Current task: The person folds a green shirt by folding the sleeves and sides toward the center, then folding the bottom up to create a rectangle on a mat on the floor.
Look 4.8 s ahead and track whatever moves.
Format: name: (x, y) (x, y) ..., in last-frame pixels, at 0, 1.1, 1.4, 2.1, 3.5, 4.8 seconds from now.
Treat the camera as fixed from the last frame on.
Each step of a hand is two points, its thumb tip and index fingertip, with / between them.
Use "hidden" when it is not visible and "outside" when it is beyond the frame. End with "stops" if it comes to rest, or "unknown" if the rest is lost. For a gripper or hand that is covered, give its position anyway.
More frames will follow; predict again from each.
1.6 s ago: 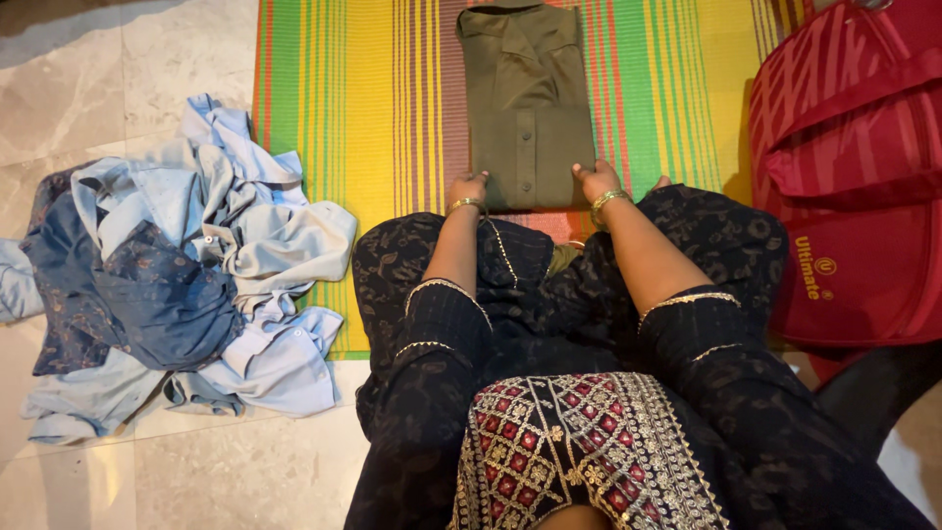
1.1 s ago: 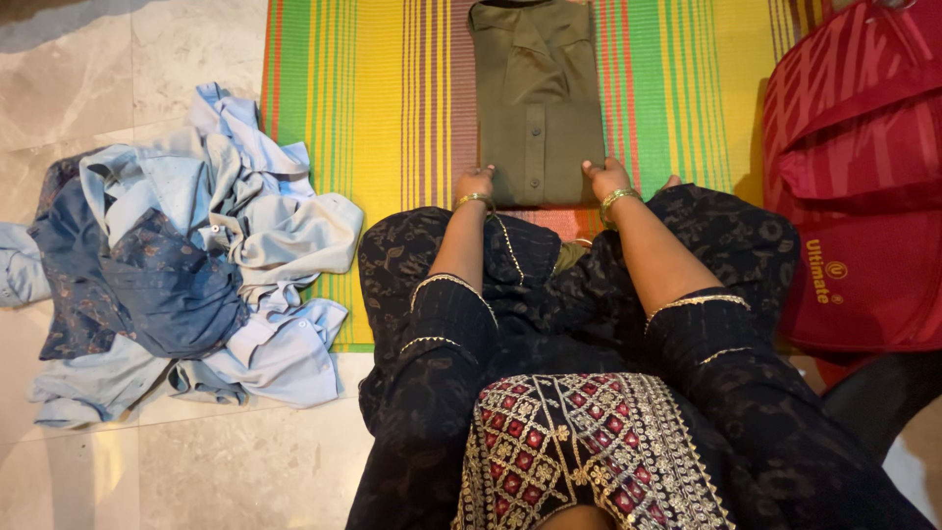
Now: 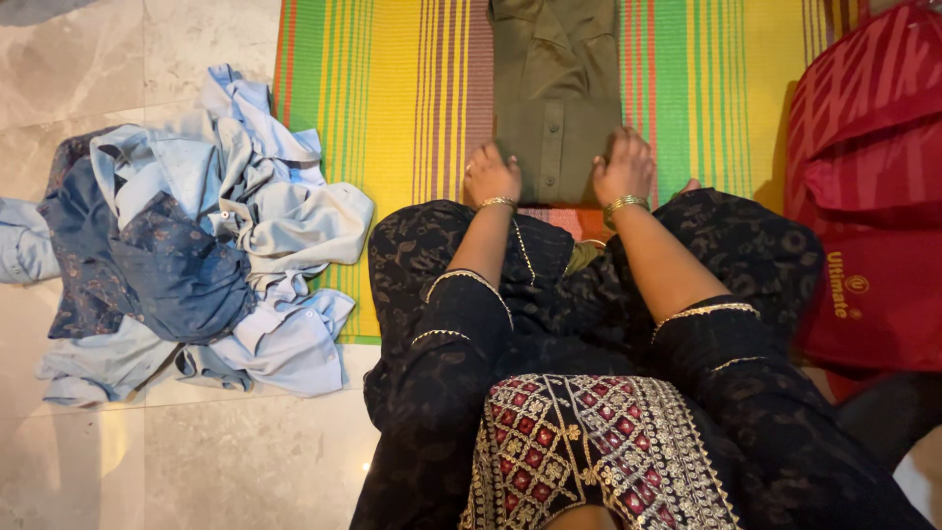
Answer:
left hand: (515, 160)/(492, 144) (559, 158)/(548, 122) (558, 156)/(542, 121) (537, 147)/(513, 120) (498, 162)/(490, 173) (502, 151)/(494, 161)
right hand: (597, 160)/(620, 129) (567, 150)/(578, 120) (567, 148)/(580, 118) (574, 134)/(593, 105) (566, 167)/(584, 136) (576, 152)/(598, 129)

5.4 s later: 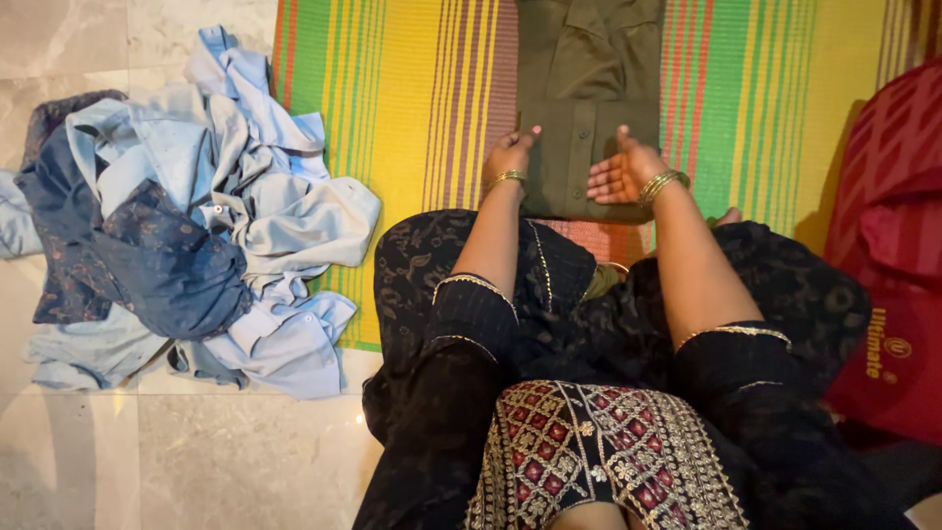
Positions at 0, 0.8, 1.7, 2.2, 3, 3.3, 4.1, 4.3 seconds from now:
left hand: (537, 130)/(531, 140) (525, 123)/(519, 133) (535, 122)/(521, 121) (514, 124)/(547, 74) (517, 161)/(547, 137) (507, 156)/(542, 131) (508, 157)/(506, 148) (528, 156)/(512, 158)
right hand: (623, 125)/(593, 174) (624, 116)/(619, 130) (644, 124)/(662, 126) (658, 148)/(655, 129) (648, 211)/(628, 143) (655, 201)/(632, 138) (658, 174)/(647, 159) (660, 162)/(654, 165)

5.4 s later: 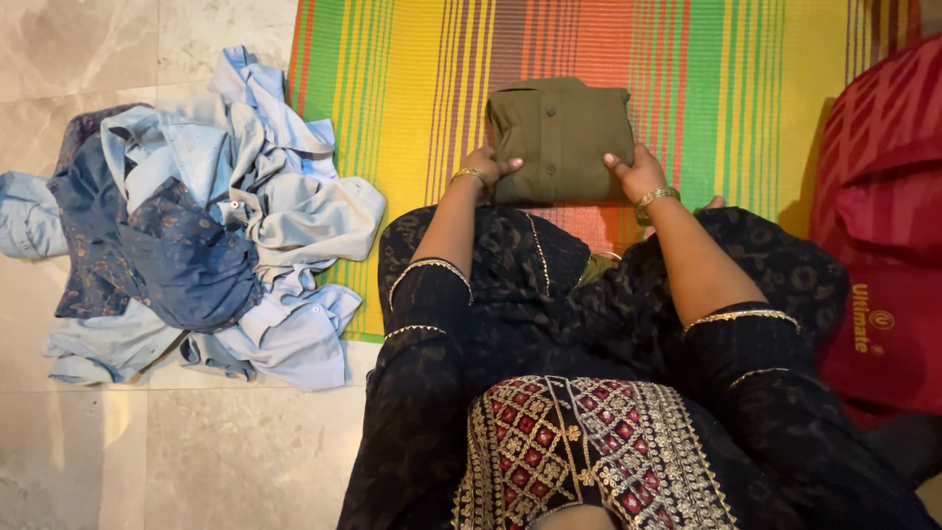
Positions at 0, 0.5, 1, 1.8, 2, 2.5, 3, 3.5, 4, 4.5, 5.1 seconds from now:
left hand: (522, 162)/(504, 157) (505, 164)/(484, 144) (531, 145)/(511, 126) (518, 161)/(505, 180) (537, 175)/(511, 165) (512, 166)/(496, 158) (526, 182)/(505, 152) (598, 183)/(569, 181) (593, 163)/(577, 167) (594, 161)/(584, 162) (588, 159)/(571, 177)
right hand: (605, 156)/(624, 146) (609, 157)/(636, 139) (615, 141)/(622, 129) (650, 149)/(652, 147) (632, 155)/(634, 155) (620, 174)/(616, 178) (611, 172)/(614, 170) (615, 159)/(610, 172) (673, 144)/(648, 148) (651, 142)/(617, 147) (643, 135)/(628, 134)

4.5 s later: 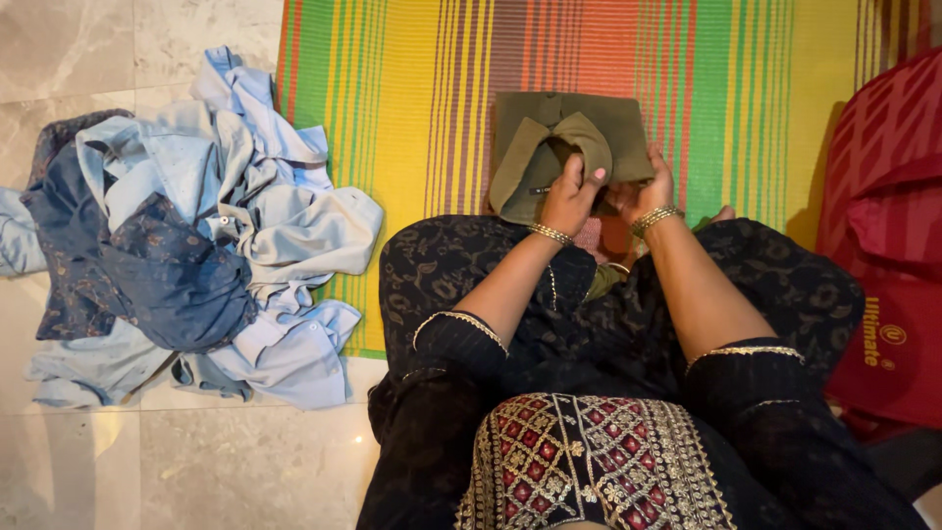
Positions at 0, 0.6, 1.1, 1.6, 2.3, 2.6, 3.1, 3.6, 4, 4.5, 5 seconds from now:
left hand: (600, 170)/(588, 169) (593, 164)/(574, 183) (585, 163)/(576, 178) (601, 173)/(606, 160) (598, 178)/(603, 172) (605, 193)/(596, 192) (602, 196)/(583, 189) (601, 187)/(562, 160) (603, 200)/(607, 168) (591, 196)/(607, 167) (591, 209)/(613, 171)
right hand: (658, 146)/(622, 149) (650, 139)/(634, 137) (638, 155)/(613, 153) (594, 174)/(591, 180) (614, 156)/(602, 155) (638, 146)/(614, 146) (614, 150)/(614, 159) (615, 154)/(628, 164) (621, 146)/(623, 163) (653, 109)/(632, 124) (642, 105)/(646, 116)

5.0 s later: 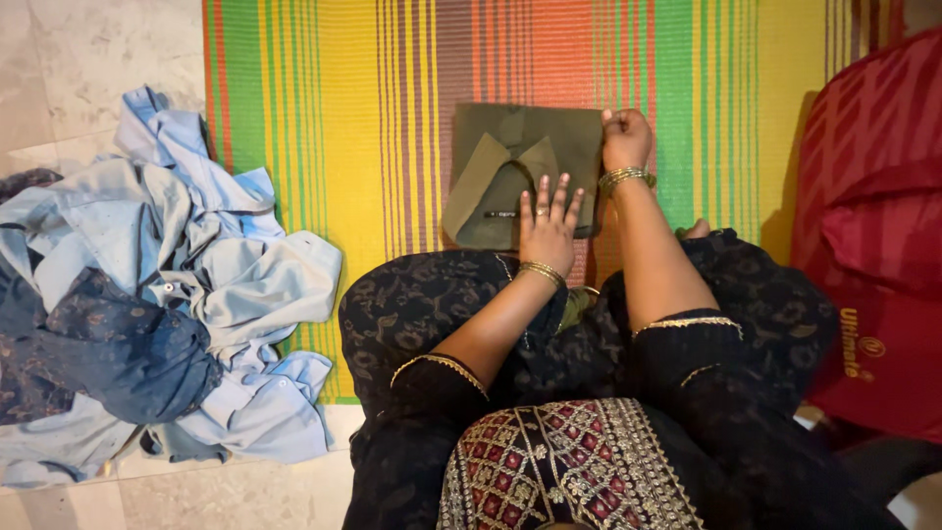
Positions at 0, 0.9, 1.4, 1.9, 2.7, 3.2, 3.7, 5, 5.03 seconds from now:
olive green button-up shirt: (525, 171) (538, 164) (538, 174) (542, 175) (540, 157) (542, 158) (545, 161) (546, 191) (545, 188)
left hand: (560, 227)/(578, 186) (582, 249)/(585, 209) (599, 260)/(591, 208) (589, 269)/(589, 209) (568, 219)/(551, 189) (568, 219)/(551, 187) (568, 213)/(546, 184) (504, 196)/(473, 169) (516, 199)/(491, 170)
right hand: (604, 107)/(610, 118) (506, 132)/(532, 85) (536, 122)/(560, 88) (588, 172)/(626, 140) (580, 206)/(614, 174) (574, 209)/(614, 172) (568, 205)/(612, 169) (540, 216)/(556, 217) (541, 215)/(555, 211)

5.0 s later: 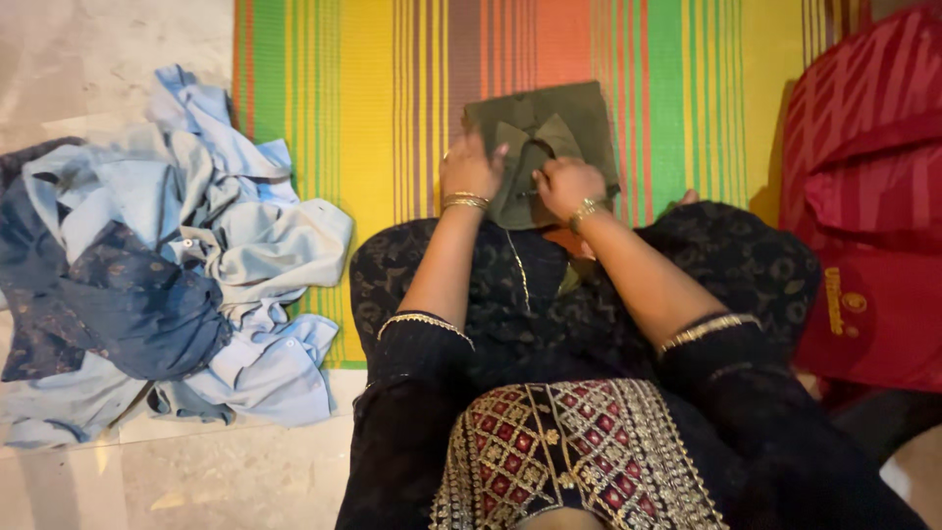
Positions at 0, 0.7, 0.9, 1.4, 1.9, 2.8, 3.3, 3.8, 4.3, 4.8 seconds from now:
left hand: (512, 157)/(489, 132) (629, 231)/(640, 207) (595, 198)/(596, 165) (644, 249)/(650, 242) (596, 205)/(595, 178) (730, 223)/(731, 213) (652, 144)/(635, 81) (474, 137)/(445, 134) (497, 134)/(461, 132) (513, 144)/(487, 118)
right hand: (535, 177)/(548, 176) (535, 180)/(548, 176) (536, 185)/(547, 163) (535, 176)/(549, 173) (532, 182)/(547, 163) (520, 211)/(527, 199) (522, 197)/(534, 179) (519, 200)/(535, 183) (524, 161)/(532, 135) (527, 161)/(538, 122)

